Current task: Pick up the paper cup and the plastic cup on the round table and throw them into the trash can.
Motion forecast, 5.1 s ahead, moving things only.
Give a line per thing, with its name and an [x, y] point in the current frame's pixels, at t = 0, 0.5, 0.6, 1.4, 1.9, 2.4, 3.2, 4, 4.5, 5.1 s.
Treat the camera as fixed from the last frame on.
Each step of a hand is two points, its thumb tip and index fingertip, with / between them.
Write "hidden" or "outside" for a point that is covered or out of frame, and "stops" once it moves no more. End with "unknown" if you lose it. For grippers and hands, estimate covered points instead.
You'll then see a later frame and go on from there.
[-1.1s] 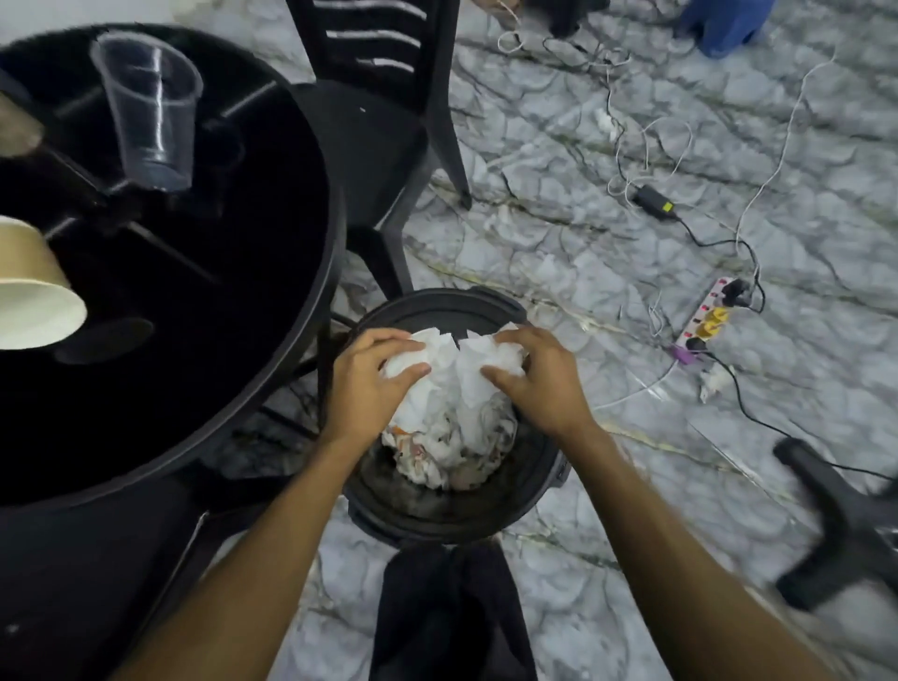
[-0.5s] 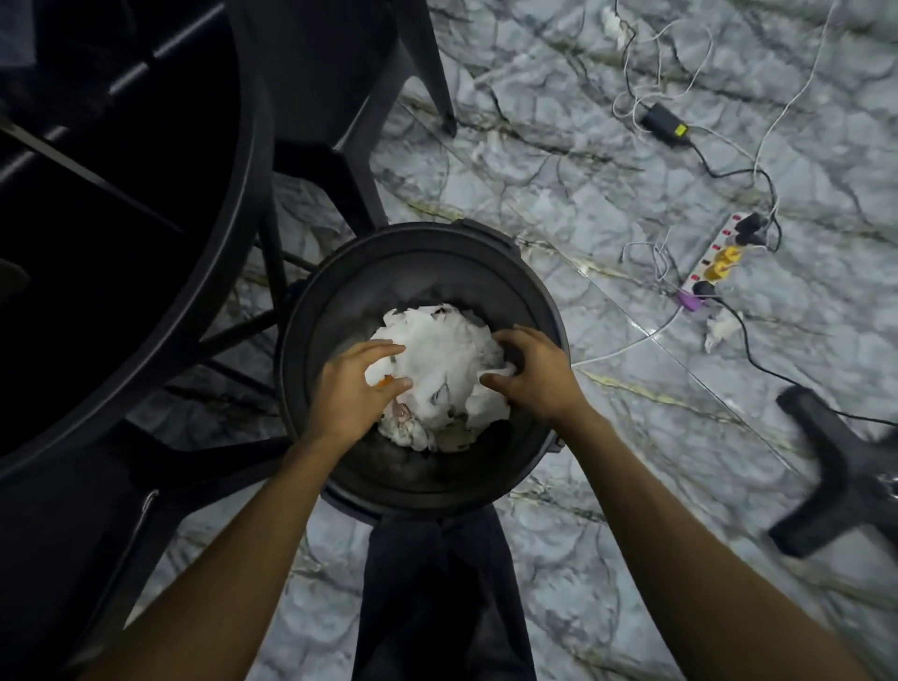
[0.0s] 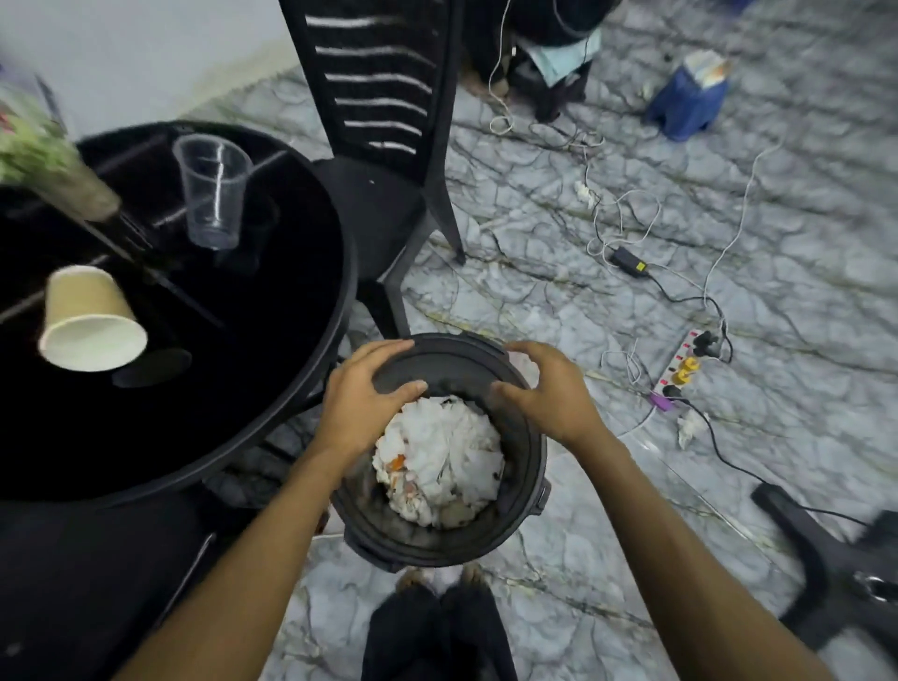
tan paper cup: [90, 319] [90, 319] [90, 319] [90, 319] [103, 315] [116, 315] [94, 267] [388, 319] [399, 370] [408, 412]
clear plastic cup: [213, 191] [213, 191] [213, 191] [213, 191] [221, 197] [233, 199] [261, 160] [548, 269] [541, 318] [493, 371]
left hand: [425, 382]/[414, 344] [165, 278]/[104, 194] [64, 283]/outside outside [79, 280]/[36, 254] [110, 291]/[70, 267] [98, 251]/[55, 214] [420, 326]/[389, 260] [427, 379]/[402, 316] [430, 422]/[411, 378]
right hand: [491, 384]/[504, 347] [411, 217]/[425, 145] [343, 205]/[360, 129] [121, 195]/[133, 123] [160, 221]/[171, 152] [164, 225]/[188, 155] [195, 188]/[217, 99] [558, 300]/[579, 250] [552, 353]/[566, 312] [490, 394]/[503, 362]

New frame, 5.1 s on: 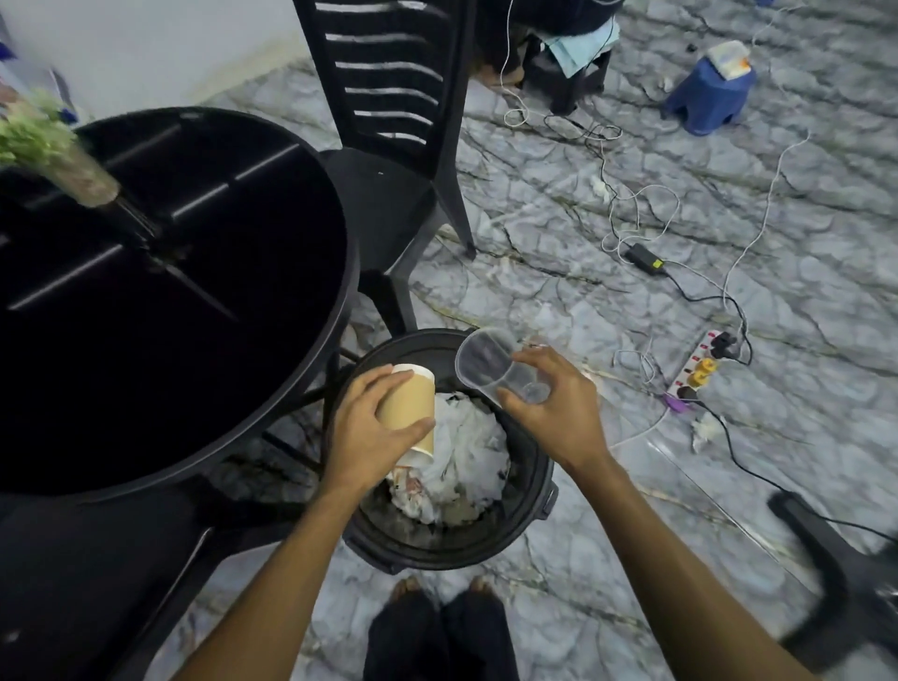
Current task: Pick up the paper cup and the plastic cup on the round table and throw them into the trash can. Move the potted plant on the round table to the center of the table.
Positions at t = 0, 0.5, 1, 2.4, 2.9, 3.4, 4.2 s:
tan paper cup: [408, 410] [416, 435] [416, 435] hidden hidden hidden hidden
small green potted plant: [56, 157] [56, 157] [56, 157] [56, 157] [50, 148] [65, 190] [74, 255]
left hand: [430, 421]/[412, 374] [434, 425]/[420, 388] [382, 421]/[382, 392] [30, 321]/[24, 303] [41, 324]/[27, 305] [40, 323]/[26, 304] [30, 322]/[24, 304]
right hand: [495, 393]/[511, 359] [494, 417]/[506, 385] [476, 389]/[477, 366] [77, 216]/[102, 171] [51, 189]/[98, 173] [66, 232]/[104, 195] [82, 296]/[107, 247]

